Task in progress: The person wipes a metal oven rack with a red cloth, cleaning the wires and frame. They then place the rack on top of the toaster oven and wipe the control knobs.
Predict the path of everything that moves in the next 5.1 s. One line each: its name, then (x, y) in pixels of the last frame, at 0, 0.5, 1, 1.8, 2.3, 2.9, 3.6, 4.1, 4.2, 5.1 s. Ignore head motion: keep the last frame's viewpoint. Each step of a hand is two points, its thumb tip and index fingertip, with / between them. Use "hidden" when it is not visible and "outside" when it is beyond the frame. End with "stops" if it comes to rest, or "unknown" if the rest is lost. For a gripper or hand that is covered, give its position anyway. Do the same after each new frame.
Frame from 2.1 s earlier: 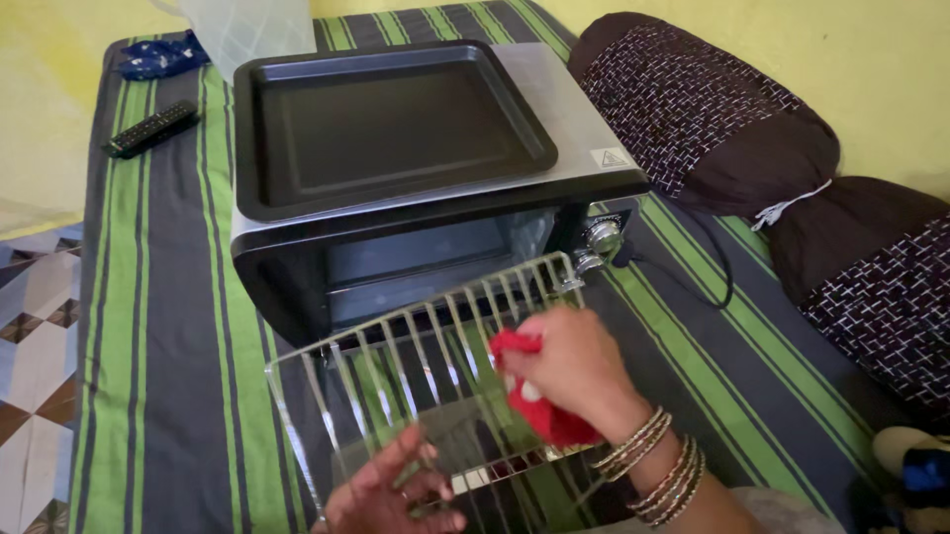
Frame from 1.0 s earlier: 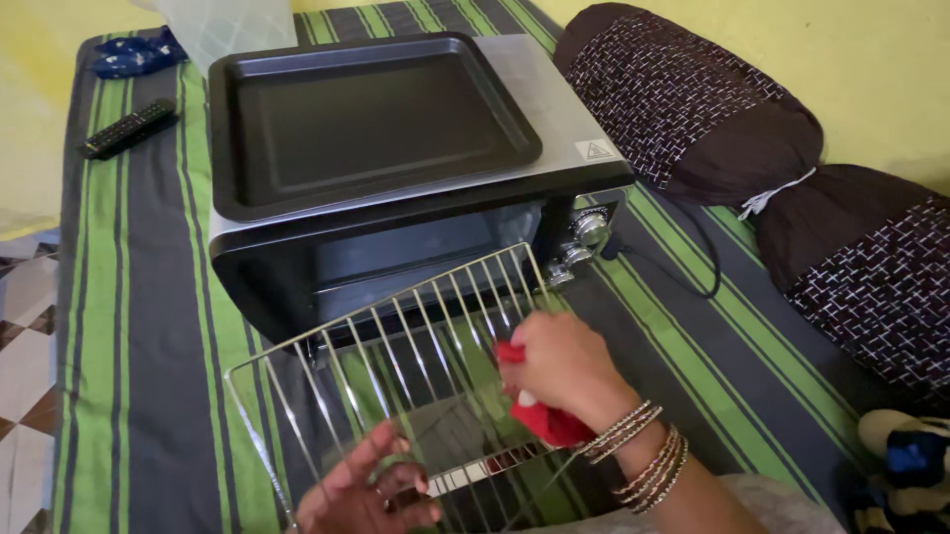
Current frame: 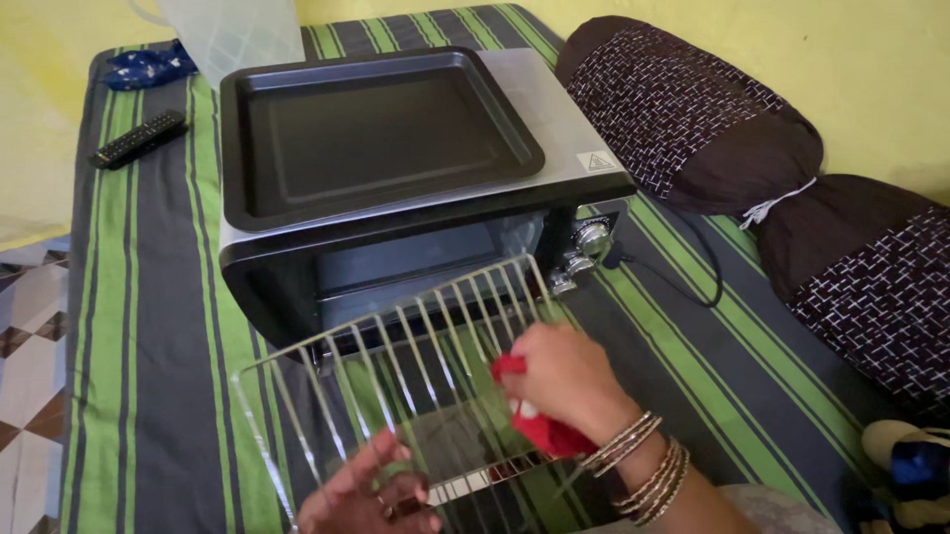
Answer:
metal wire oven rack: (419, 430) (444, 429) (442, 434) (403, 427) (415, 429) (420, 424) (420, 422) (432, 434) (433, 436) (440, 442)
red polka-dot cloth: (530, 414) (530, 373) (539, 321) (526, 414) (534, 414) (545, 321) (515, 371) (467, 456) (491, 482) (500, 498)
left hand: (338, 514)/(393, 443) (337, 502)/(414, 451) (358, 485)/(414, 451) (311, 504)/(372, 438) (321, 499)/(378, 440) (314, 521)/(396, 445) (314, 484)/(379, 434) outside/(395, 443) outside/(395, 440) outside/(402, 449)
right hand: (504, 379)/(517, 369) (508, 329)/(522, 327) (545, 288)/(555, 259) (516, 388)/(523, 376) (519, 387)/(524, 375) (541, 310)/(553, 257) (514, 343)/(514, 296) (466, 433)/(427, 421) (481, 456)/(441, 453) (488, 469)/(449, 473)

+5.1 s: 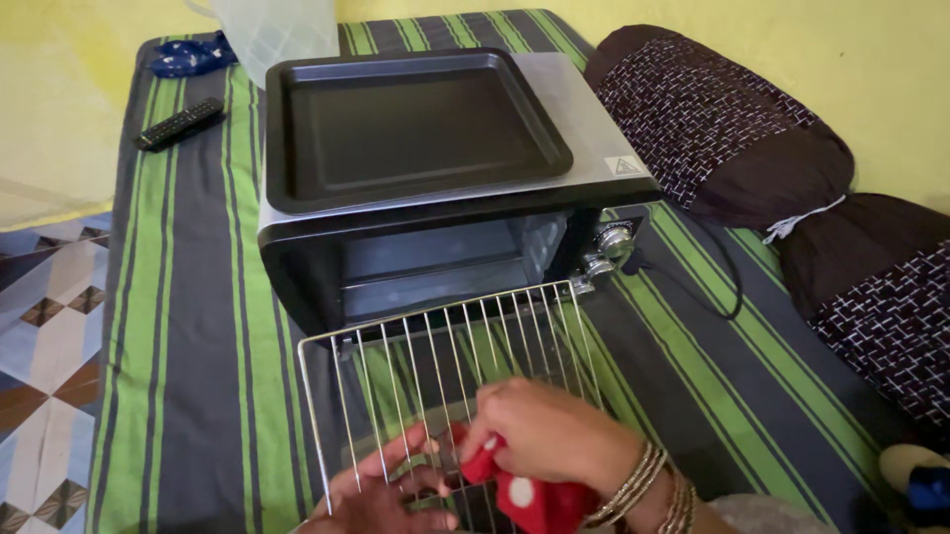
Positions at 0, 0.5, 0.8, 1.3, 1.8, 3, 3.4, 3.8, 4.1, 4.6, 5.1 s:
metal wire oven rack: (460, 427) (486, 436) (472, 434) (491, 442) (491, 441) (501, 449) (473, 430) (483, 440) (465, 422) (461, 413) (443, 402)
red polka-dot cloth: (517, 484) (469, 386) (468, 460) (474, 390) (456, 365) (424, 389) (374, 473) (337, 414) (348, 431) (487, 334) (513, 312)
left hand: (333, 510)/(422, 433) (358, 523)/(448, 442) (346, 519)/(441, 439) (381, 529)/(449, 446) (380, 526)/(455, 447) (361, 523)/(459, 461) (392, 512)/(436, 456) (393, 498)/(443, 459) (367, 507)/(421, 453) (338, 495)/(408, 426) (316, 490)/(392, 418)
right hand: (507, 456)/(469, 457) (478, 379)/(443, 345) (465, 446)/(434, 441) (484, 384)/(453, 355) (479, 377)/(450, 345) (436, 387)/(405, 354) (387, 460)/(347, 479) (353, 454)/(321, 425) (337, 526)/(319, 463) (506, 334)/(482, 308) (515, 333)/(504, 277)

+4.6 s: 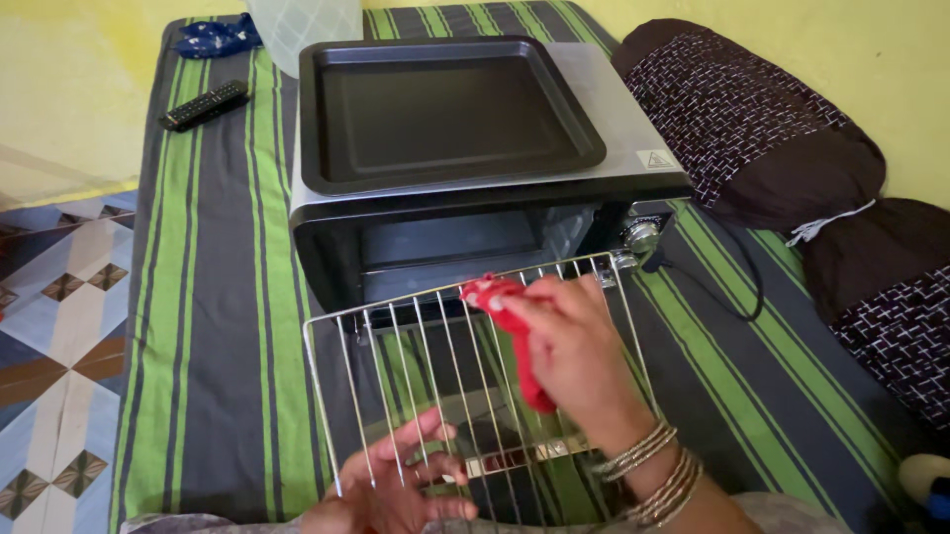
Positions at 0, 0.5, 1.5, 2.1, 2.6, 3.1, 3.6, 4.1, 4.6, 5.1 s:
metal wire oven rack: (487, 408) (467, 396) (478, 391) (480, 397) (465, 389) (472, 387) (472, 380) (463, 385) (449, 396) (447, 425)
red polka-dot cloth: (515, 329) (542, 308) (462, 350) (592, 307) (636, 324) (622, 347) (637, 341) (618, 354) (623, 369) (684, 383)
left hand: (365, 484)/(432, 418) (343, 479)/(414, 410) (340, 502)/(432, 409) (327, 503)/(431, 412) (302, 494)/(407, 407) (344, 475)/(382, 398) (333, 441)/(300, 376) (466, 450)/(384, 389) (447, 433)/(356, 388) (422, 435)/(365, 440)
right hand: (534, 330)/(511, 303) (543, 330)/(534, 272) (482, 377)/(456, 353) (618, 295)/(603, 265) (651, 293)/(626, 273) (607, 306)/(598, 301) (634, 296)/(619, 295) (617, 309)/(609, 305) (621, 332)/(609, 325) (674, 381)/(664, 347)

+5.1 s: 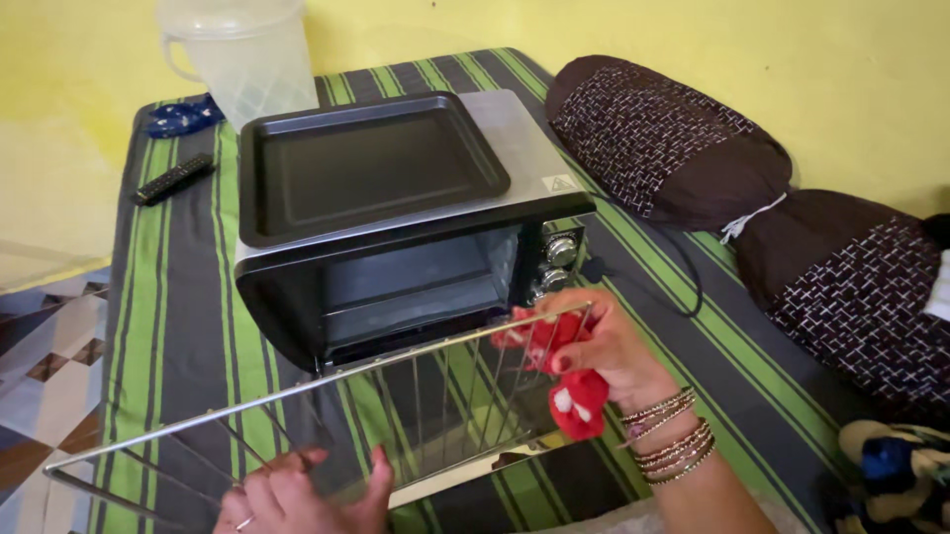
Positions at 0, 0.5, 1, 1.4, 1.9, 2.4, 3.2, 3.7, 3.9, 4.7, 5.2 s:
metal wire oven rack: (371, 433) (326, 437) (298, 427) (317, 433) (370, 465) (408, 443) (418, 444) (412, 421) (418, 411) (426, 401) (423, 403)
red polka-dot cloth: (564, 368) (532, 391) (496, 407) (499, 404) (499, 383) (530, 403) (567, 486) (493, 376) (484, 375) (413, 386) (460, 366)
left hand: (363, 451)/(305, 459) (339, 456)/(273, 468) (312, 455)/(241, 489) (340, 456)/(264, 469) (285, 452)/(267, 427) (275, 484)/(317, 432) (341, 530)/(368, 418) outside/(370, 438) outside/(376, 436) (371, 473)/(389, 431) (373, 495)/(386, 434)
right hand: (555, 367)/(547, 340) (514, 402)/(510, 377) (487, 426)/(471, 400) (483, 410)/(470, 397) (521, 399)/(511, 391) (552, 421)/(544, 421) (573, 529)/(528, 476) (477, 356)/(475, 321) (480, 355)/(483, 313) (426, 377)/(401, 341) (467, 348)/(453, 314)

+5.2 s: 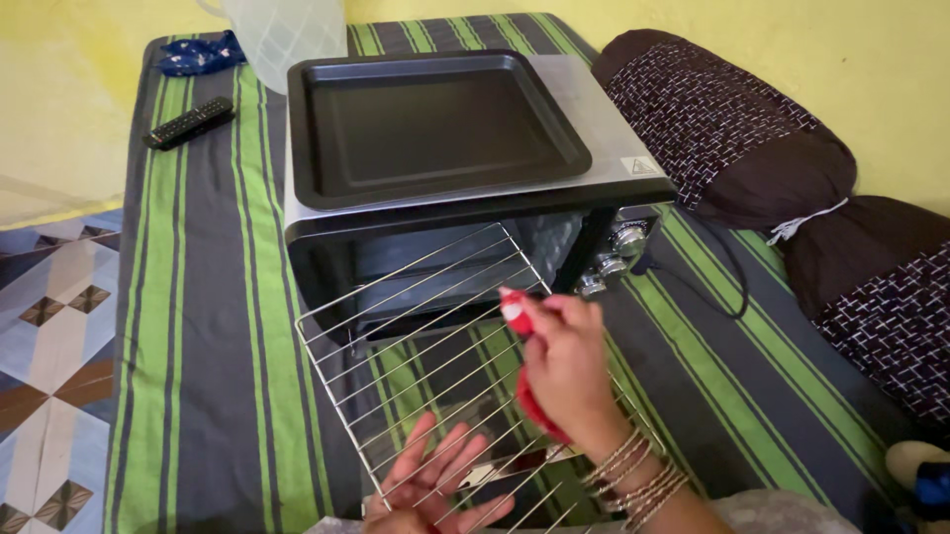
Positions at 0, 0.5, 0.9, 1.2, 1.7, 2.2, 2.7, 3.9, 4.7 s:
red polka-dot cloth: (525, 356) (445, 392) (537, 325) (531, 357) (495, 380) (492, 387) (557, 368) (497, 400) (527, 349)
left hand: (422, 484)/(428, 417) (434, 515)/(432, 419) (434, 528)/(425, 416) (437, 497)/(427, 422) (431, 524)/(427, 415) (429, 533)/(430, 420) outside/(433, 417) (437, 522)/(431, 421) outside/(440, 422)
right hand: (533, 337)/(522, 299) (475, 439)/(436, 371) (562, 358)/(532, 312) (556, 366)/(527, 332) (524, 392)/(484, 364) (520, 401)/(489, 369) (574, 369)/(544, 336) (518, 407)/(495, 378) (540, 359)/(530, 314)

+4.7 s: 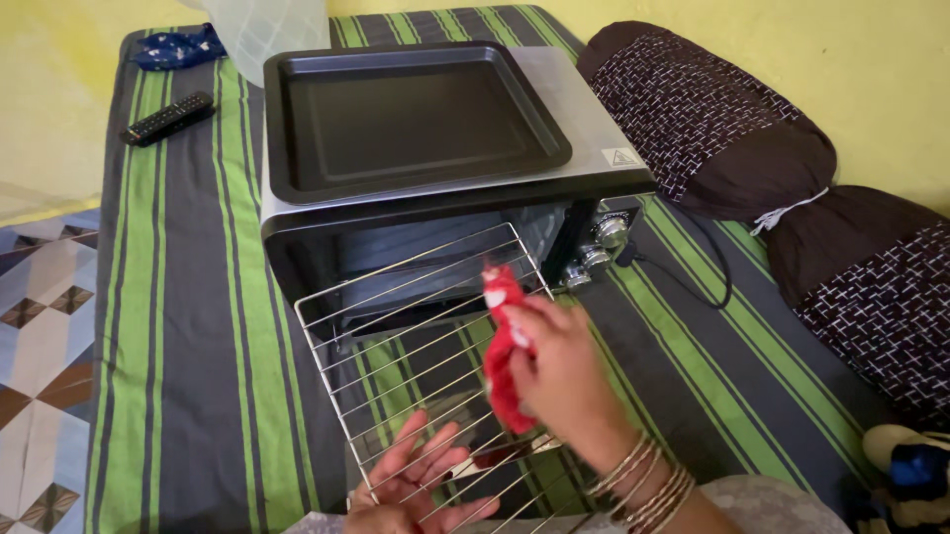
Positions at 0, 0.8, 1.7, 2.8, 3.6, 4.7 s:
red polka-dot cloth: (506, 344) (501, 308) (450, 355) (454, 356) (538, 325) (508, 350)
right hand: (519, 354)/(509, 309) (520, 364)/(497, 313) (474, 404)/(451, 350) (477, 408)/(458, 356) (574, 350)/(536, 316) (531, 371)/(501, 334)

